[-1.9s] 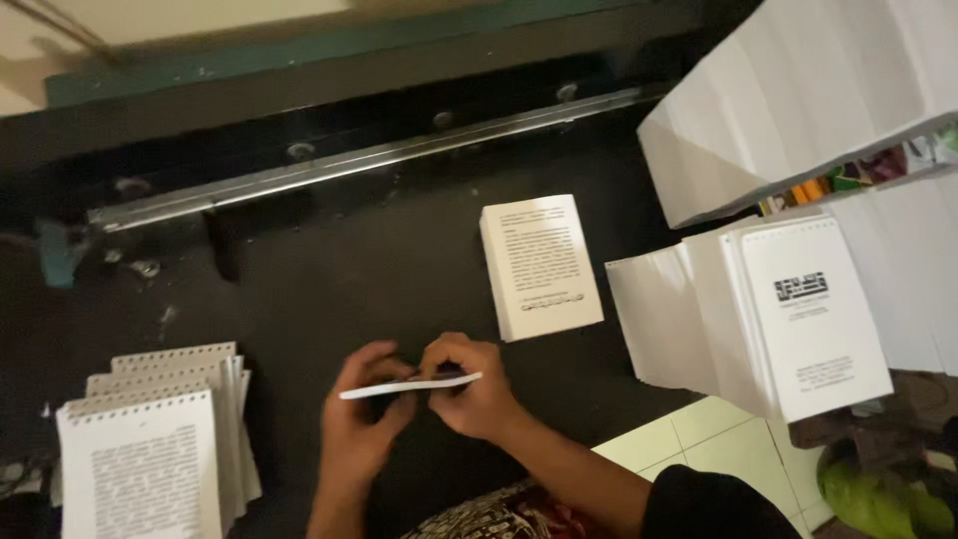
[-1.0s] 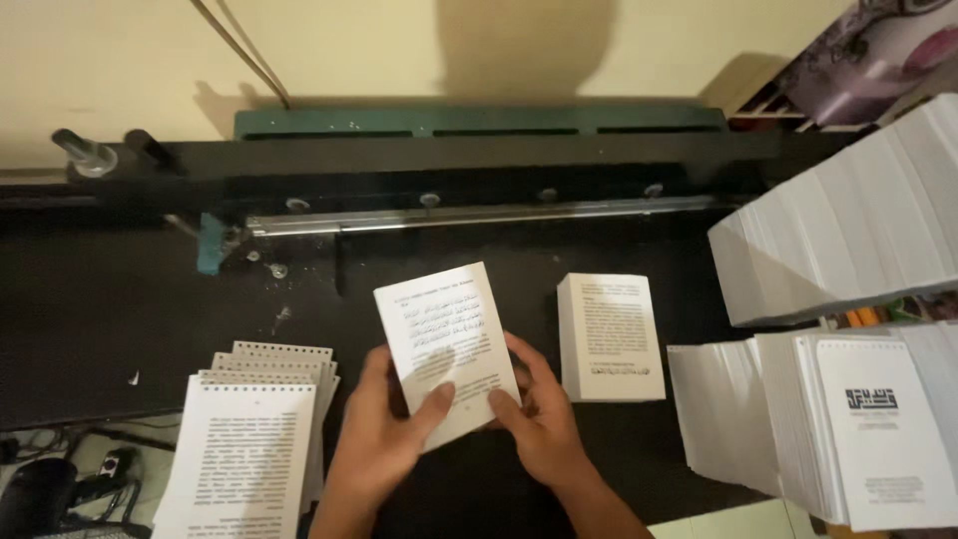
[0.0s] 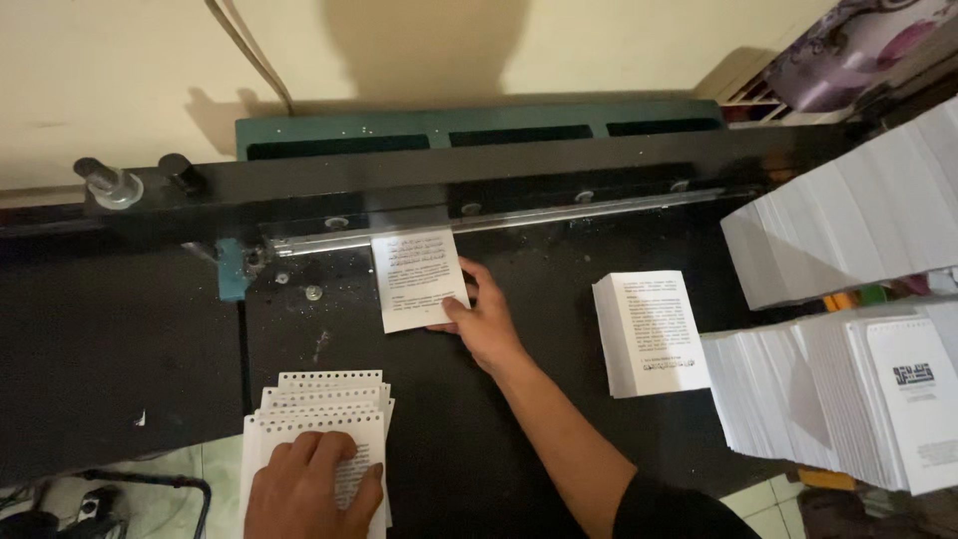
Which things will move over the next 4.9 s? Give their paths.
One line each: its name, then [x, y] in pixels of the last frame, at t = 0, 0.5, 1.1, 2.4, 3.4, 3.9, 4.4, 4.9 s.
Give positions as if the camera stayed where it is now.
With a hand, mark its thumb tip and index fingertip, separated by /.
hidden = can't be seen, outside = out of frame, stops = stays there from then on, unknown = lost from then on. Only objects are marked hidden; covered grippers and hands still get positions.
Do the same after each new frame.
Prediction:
bundle of printed pages: [419, 277] [420, 280] [423, 281] [326, 484] [314, 482] stops
bundle of printed pages: [659, 332] [659, 332] [659, 332] [659, 332] [653, 337] [555, 363] [548, 411] [524, 390]
left hand: [379, 481]/[352, 464] [372, 480]/[352, 468] [383, 480]/[353, 462] [394, 522]/[300, 494] [649, 349]/[629, 332] [554, 395]/[540, 373] [570, 424]/[564, 418] [540, 423]/[526, 401]
right hand: [446, 311]/[457, 271] [447, 309]/[457, 272] [450, 312]/[461, 272] [658, 380]/[659, 351] [700, 380]/[709, 344] [668, 416]/[691, 339] [582, 423]/[582, 413] [592, 432]/[568, 388]

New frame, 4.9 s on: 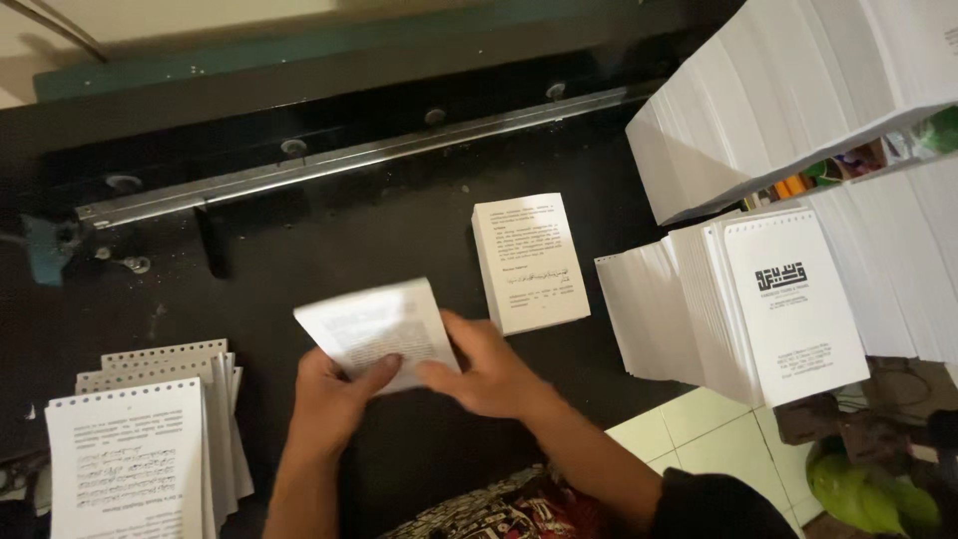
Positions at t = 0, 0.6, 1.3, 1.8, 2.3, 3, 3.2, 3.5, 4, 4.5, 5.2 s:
bundle of printed pages: [377, 337] [448, 309] [399, 311] [345, 381] [384, 375] [304, 280] [264, 269] [254, 237] [248, 234] [240, 232] [246, 250]
left hand: [397, 369]/[387, 348] [457, 335]/[459, 305] [401, 347]/[401, 317] [367, 392]/[365, 388] [396, 378]/[389, 378] [259, 410]/[178, 355] [177, 458]/[118, 417] [135, 461]/[83, 442] [173, 452]/[147, 427] [188, 457]/[164, 425] [163, 472]/[146, 443]
right hand: [420, 375]/[409, 330] [511, 317]/[467, 306] [591, 281]/[577, 278] [460, 387]/[473, 297] [411, 377]/[403, 369] [353, 322]/[367, 270] [311, 304]/[323, 259] [303, 277]/[312, 232] [291, 263]/[301, 221] [284, 263]/[294, 221] [299, 287]/[307, 241]

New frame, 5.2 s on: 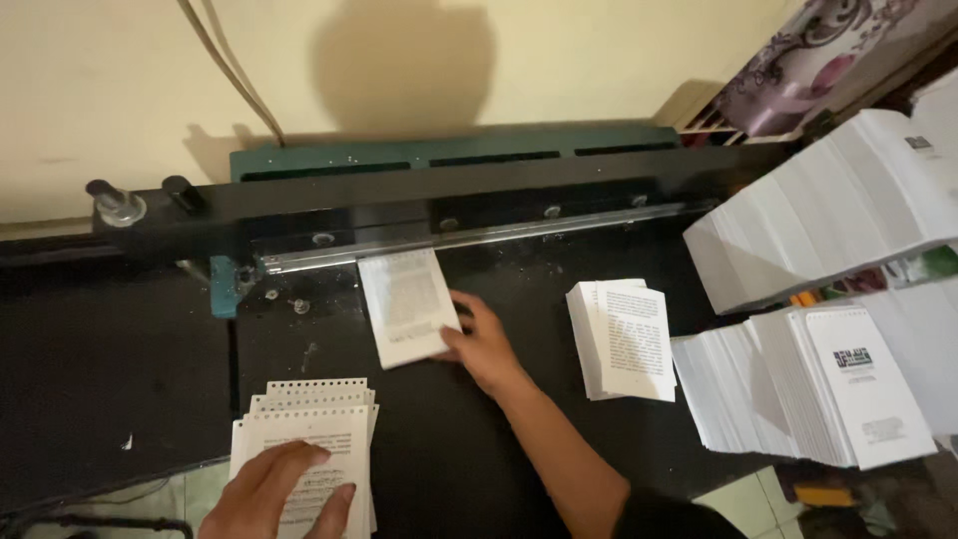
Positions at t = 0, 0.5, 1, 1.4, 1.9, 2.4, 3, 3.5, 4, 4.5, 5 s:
bundle of printed pages: [409, 305] [452, 382] [424, 512] [289, 494] [281, 499] stops
bundle of printed pages: [636, 341] [636, 341] [636, 341] [636, 341] [623, 348] [628, 344] [584, 341] [499, 407] [516, 401] [488, 365] [413, 327]
left hand: [350, 492]/[335, 464] [387, 491]/[366, 439] outside [374, 496]/[270, 494] [422, 452]/[342, 431] [608, 345]/[598, 330] [559, 358]/[553, 337] [498, 424]/[491, 402] [527, 412]/[520, 417] [498, 397]/[487, 375] [381, 483]/[323, 437]
right hand: [444, 341]/[449, 303] [522, 424]/[522, 356] [517, 508]/[487, 442] [628, 357]/[623, 340] [641, 379]/[659, 342] [658, 373]/[668, 334] [665, 375]/[680, 341] [540, 415]/[536, 367] [535, 411]/[539, 408] [540, 416]/[545, 358] [452, 361]/[458, 320]

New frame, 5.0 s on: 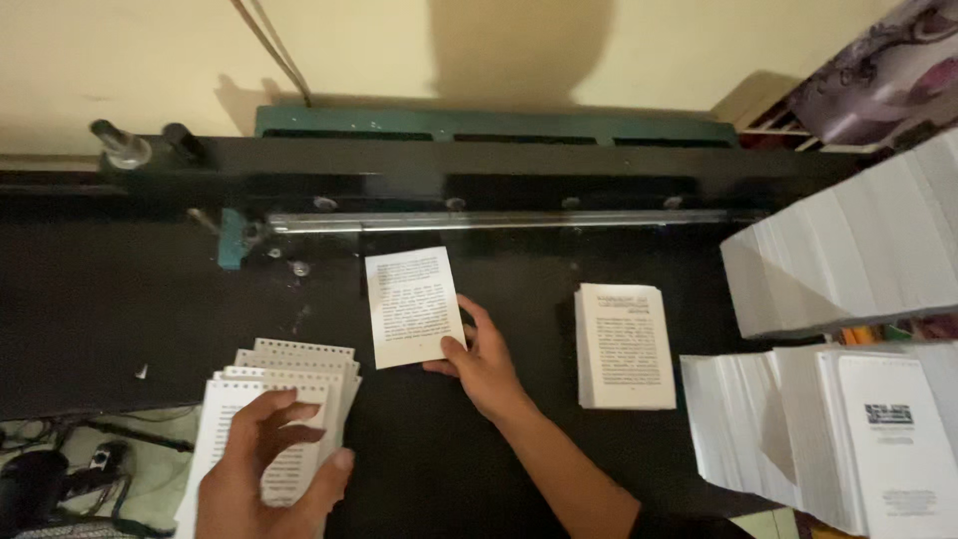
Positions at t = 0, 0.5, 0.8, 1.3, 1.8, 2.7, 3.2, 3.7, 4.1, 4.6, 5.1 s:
bundle of printed pages: [415, 307] [388, 264] [380, 262] [382, 264] [383, 265] [405, 337] outside outside [255, 489] [465, 377] [465, 377]
left hand: [347, 461]/[299, 406] [268, 436]/[232, 393] [267, 431]/[239, 384] [278, 432]/[260, 384] [279, 434]/[262, 395] [304, 465]/[292, 422] outside/[416, 474] outside/[362, 452] [339, 470]/[246, 452] [504, 407]/[467, 365] [622, 357]/[591, 336]
right hand: [447, 348]/[461, 307] [426, 308]/[446, 273] [424, 301]/[443, 267] [424, 300]/[443, 267] [424, 300]/[442, 268] [467, 382]/[496, 321] [458, 500]/[472, 409] [512, 434]/[507, 379] [631, 371]/[649, 339] [648, 386]/[667, 353] [660, 389]/[680, 356]

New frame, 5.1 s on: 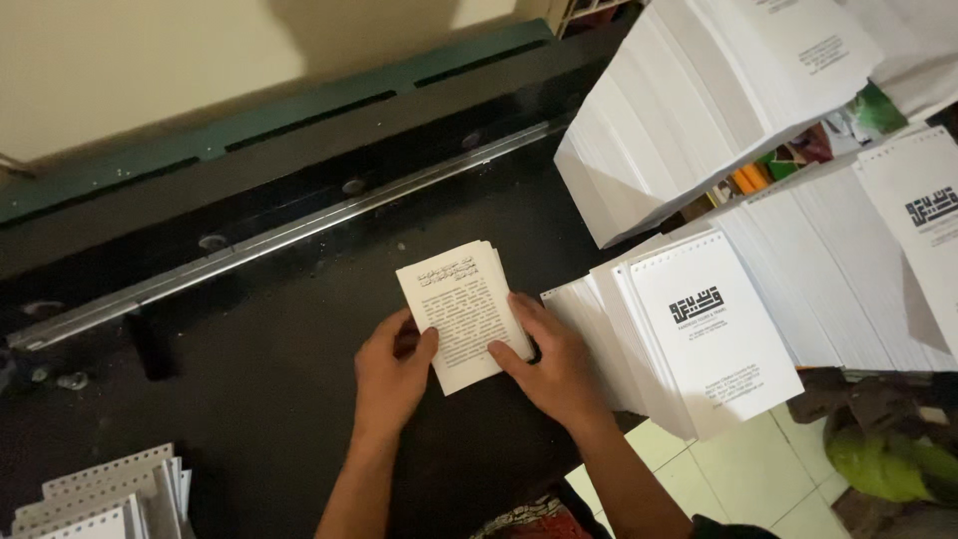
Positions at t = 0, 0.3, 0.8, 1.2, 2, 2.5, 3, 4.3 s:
bundle of printed pages: [457, 317] [449, 318] [343, 343] [333, 430] [376, 378] [296, 442] [345, 446] [327, 408]
bundle of printed pages: hidden hidden hidden hidden [466, 337] [492, 304] stops
left hand: [441, 335]/[418, 318] [431, 338]/[413, 320] [322, 403]/[308, 381] [308, 457]/[294, 424] [360, 414]/[353, 372] [293, 470]/[275, 448] [353, 453]/[344, 455] [331, 444]/[325, 428]
right hand: [490, 351]/[511, 303] [488, 355]/[504, 308] [459, 381]/[481, 318] [397, 462]/[365, 436] [510, 352]/[499, 332] [440, 402]/[461, 325] [366, 448]/[353, 449] [347, 437]/[346, 389]

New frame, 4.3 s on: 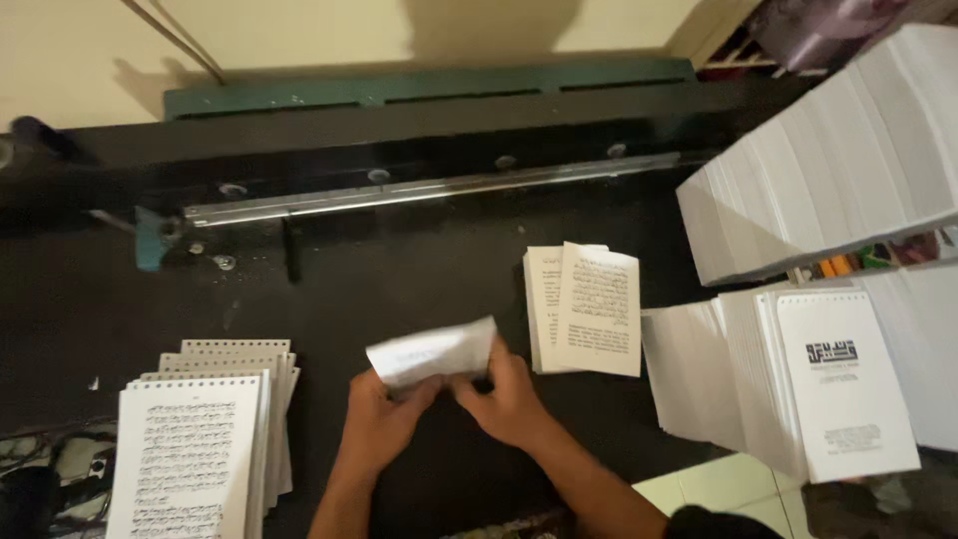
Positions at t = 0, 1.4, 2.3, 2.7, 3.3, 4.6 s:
bundle of printed pages: [434, 355] [322, 245] [324, 247] [321, 246] [402, 336] [193, 412]
left hand: [437, 386]/[432, 371] [229, 457]/[210, 413] [257, 445]/[246, 400] [249, 450]/[237, 409] [330, 430]/[316, 389] [265, 435]/[240, 386]
right hand: [456, 384]/[463, 341] [361, 281]/[374, 239] [360, 281]/[373, 239] [360, 282]/[372, 238] [464, 386]/[482, 314] [596, 352]/[644, 316]

